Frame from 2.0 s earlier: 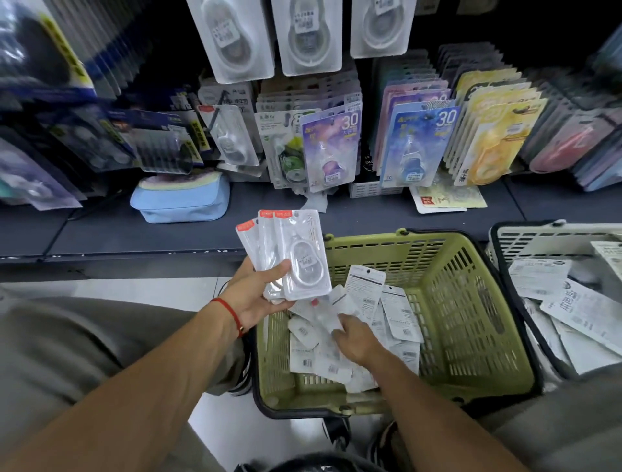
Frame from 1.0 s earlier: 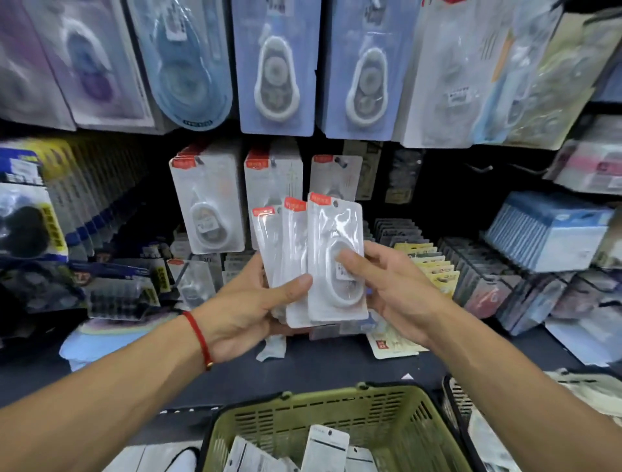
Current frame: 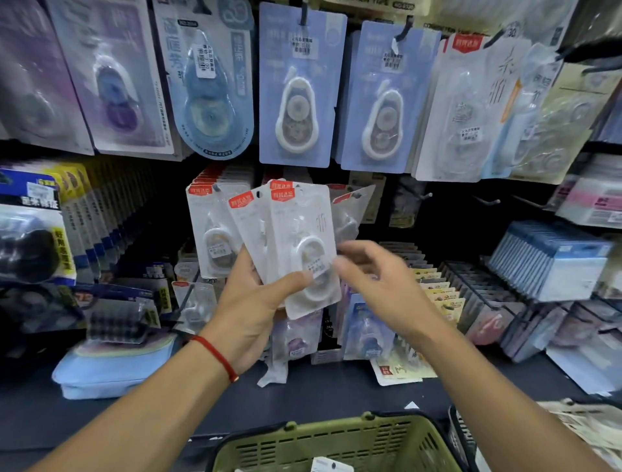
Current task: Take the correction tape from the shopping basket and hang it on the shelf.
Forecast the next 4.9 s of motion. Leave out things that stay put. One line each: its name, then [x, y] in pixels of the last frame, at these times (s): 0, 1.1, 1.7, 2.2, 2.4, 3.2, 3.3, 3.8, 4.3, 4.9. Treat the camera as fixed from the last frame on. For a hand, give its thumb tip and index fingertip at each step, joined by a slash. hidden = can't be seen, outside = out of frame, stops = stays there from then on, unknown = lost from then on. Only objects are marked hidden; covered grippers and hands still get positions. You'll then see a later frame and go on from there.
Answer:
white correction tape pack: [304, 249] [365, 225] hidden hidden hidden hidden hidden hidden hidden hidden
white correction tape pack: [265, 234] [320, 245] [369, 243] [374, 227] [374, 227] hidden hidden hidden hidden hidden
white correction tape pack: [249, 230] [270, 230] [289, 251] [309, 245] [335, 247] [366, 242] [364, 243] [344, 220] [336, 195] [330, 237]
left hand: [313, 277]/[290, 235] [312, 258]/[295, 236] [301, 265]/[296, 242] [308, 281]/[297, 249] [329, 290]/[318, 245] [345, 300]/[333, 245] [340, 299]/[331, 249] [292, 293]/[301, 234] [276, 295]/[297, 242] [287, 455]/[320, 415]
right hand: [335, 260]/[337, 249] [356, 258]/[363, 246] [377, 247]/[388, 236] [358, 256]/[367, 240] [342, 265]/[349, 255] [379, 245]/[378, 237] [375, 244]/[375, 237] [339, 276]/[342, 236] [341, 250]/[328, 207] outside

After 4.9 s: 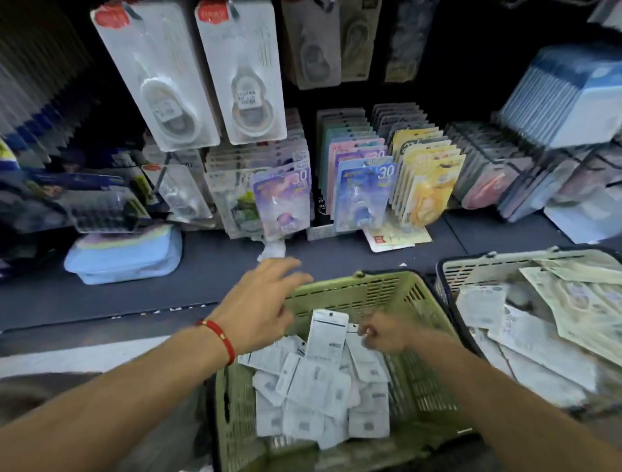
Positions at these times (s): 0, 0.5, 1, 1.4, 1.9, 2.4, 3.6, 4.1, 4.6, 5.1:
white correction tape pack: [367, 357] [371, 346] [300, 321] [278, 333] [283, 314] [231, 305] [205, 299] [239, 266] [161, 76] [134, 46]
white correction tape pack: [327, 337] [327, 337] [327, 337] [326, 359] [290, 314] [252, 321] [216, 306] [249, 275] [180, 77] [152, 32]
white correction tape pack: hidden hidden hidden hidden hidden [305, 371] [247, 320] [278, 288] [236, 106] [219, 68]
white correction tape pack: hidden hidden hidden hidden hidden hidden [303, 391] [327, 289] [322, 91] [336, 66]
left hand: [280, 306]/[309, 275] [297, 383]/[304, 362] [304, 348]/[300, 326] [271, 348]/[276, 332] [302, 351]/[291, 317] [261, 316]/[248, 308] [254, 319]/[234, 304] [290, 292]/[272, 271] [249, 99]/[195, 71] [236, 62]/[171, 30]
right hand: [365, 339]/[364, 334] [387, 350]/[393, 358] [330, 352]/[323, 356] [327, 355]/[332, 348] [306, 321]/[296, 324] [312, 409]/[310, 373] [293, 408]/[321, 367] [347, 287]/[325, 282] [334, 98]/[336, 89] [348, 56]/[349, 50]

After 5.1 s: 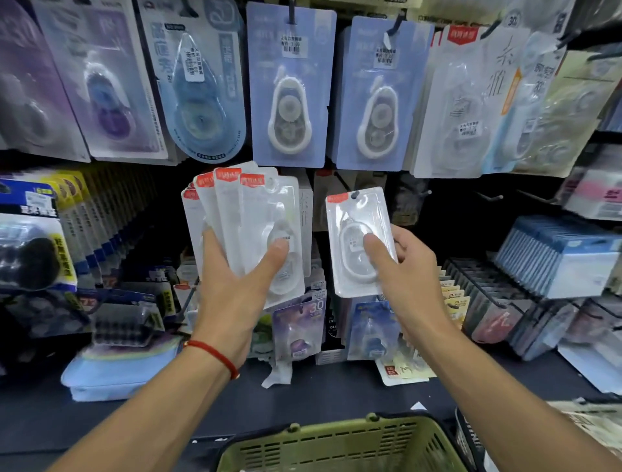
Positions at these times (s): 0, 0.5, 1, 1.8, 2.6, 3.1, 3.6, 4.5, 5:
white correction tape pack: [208, 214] [241, 227] [226, 217] [281, 245] [329, 250] [356, 245] [339, 209] [332, 249] [332, 249]
white correction tape pack: [229, 216] [265, 232] [271, 241] [356, 240] [368, 205] hidden hidden hidden hidden
white correction tape pack: [271, 238] [310, 258] [361, 243] hidden hidden hidden hidden hidden hidden
white correction tape pack: [362, 242] [350, 207] [350, 207] hidden hidden hidden hidden hidden hidden
left hand: [287, 239]/[240, 209] [323, 255]/[283, 236] [285, 251]/[265, 225] [302, 267]/[285, 238] [327, 280]/[316, 244] [320, 289]/[318, 245] [272, 297]/[292, 242] outside outside
right hand: [370, 232]/[369, 224] [322, 265]/[326, 256] [369, 237]/[377, 230] [367, 243]/[367, 246] [337, 262]/[344, 249] [363, 248]/[369, 230] [337, 261]/[332, 230] outside outside

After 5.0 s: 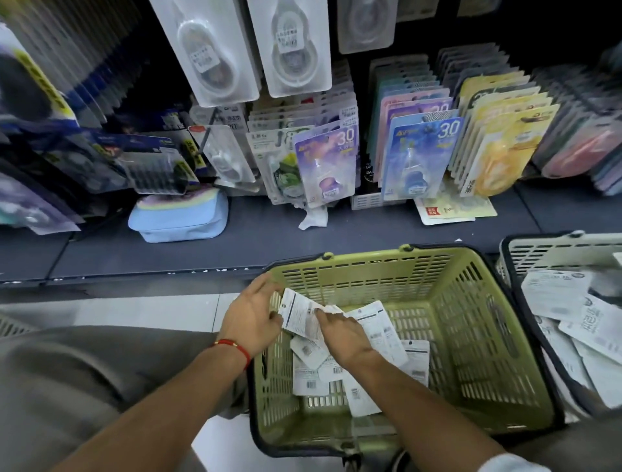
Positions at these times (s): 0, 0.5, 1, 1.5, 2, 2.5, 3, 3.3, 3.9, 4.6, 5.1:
white correction tape pack: [304, 315] [319, 315] [277, 284] [293, 290] [290, 293] [283, 286] [293, 292] [293, 303] [278, 222] outside outside
white correction tape pack: [311, 348] [311, 348] [311, 348] [317, 331] [320, 325] [294, 296] [309, 303] [309, 313] [268, 228] outside outside
white correction tape pack: [377, 331] [377, 331] [377, 331] [377, 331] [377, 331] [377, 331] [369, 329] [390, 308] [318, 233] outside outside
left hand: [270, 317]/[285, 289] [274, 314]/[279, 286] [282, 293]/[273, 281] [291, 301]/[290, 287] [292, 306]/[292, 291] [306, 308]/[296, 280] [313, 318]/[304, 291] [323, 320]/[312, 296] [330, 248]/[314, 214] [305, 46]/outside [335, 38]/[299, 4]
right hand: [335, 335]/[319, 304] [344, 323]/[333, 314] [332, 325]/[335, 330] [337, 341]/[337, 338] [332, 314]/[341, 319] [336, 294]/[330, 296] [359, 350]/[366, 323] [420, 295]/[416, 290] [347, 237]/[360, 231] outside [377, 32]/[379, 30]

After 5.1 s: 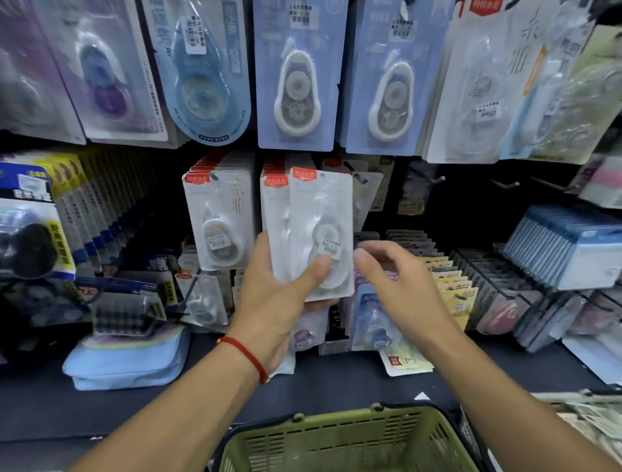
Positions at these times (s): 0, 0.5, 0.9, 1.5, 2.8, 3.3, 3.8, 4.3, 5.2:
white correction tape pack: [275, 226] [293, 239] [287, 231] [351, 238] [348, 200] [344, 178] stops
white correction tape pack: [322, 234] [373, 234] [372, 231] hidden hidden hidden hidden hidden hidden
left hand: [331, 258]/[305, 229] [316, 263]/[302, 235] [303, 260]/[292, 232] [351, 274]/[335, 239] [291, 288]/[305, 233] [263, 443]/[286, 403] outside outside outside
right hand: [357, 251]/[356, 245] [387, 239]/[385, 244] [389, 231]/[383, 236] [374, 246]/[365, 248] [344, 250]/[334, 219] [360, 384]/[362, 396] outside outside outside

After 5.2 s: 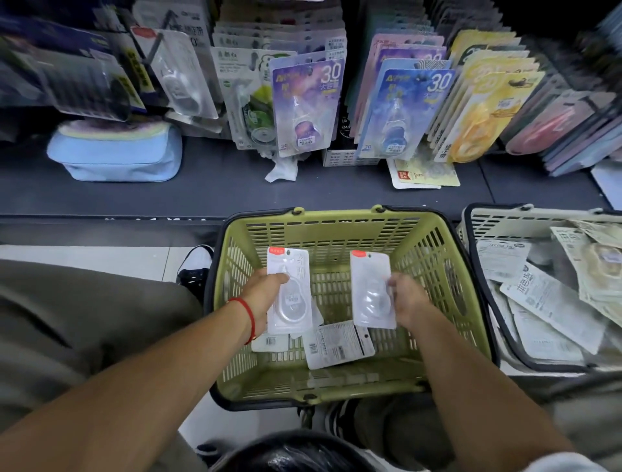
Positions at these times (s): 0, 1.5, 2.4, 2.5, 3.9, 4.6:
white correction tape pack: [290, 291] [289, 216] hidden hidden hidden outside
white correction tape pack: [372, 289] [322, 234] outside outside outside hidden
white correction tape pack: [338, 344] [395, 234] outside outside hidden hidden
left hand: [288, 275]/[284, 272] [321, 231]/[307, 201] outside outside outside outside
right hand: [384, 284]/[376, 285] [395, 190]/[411, 206] outside outside outside outside

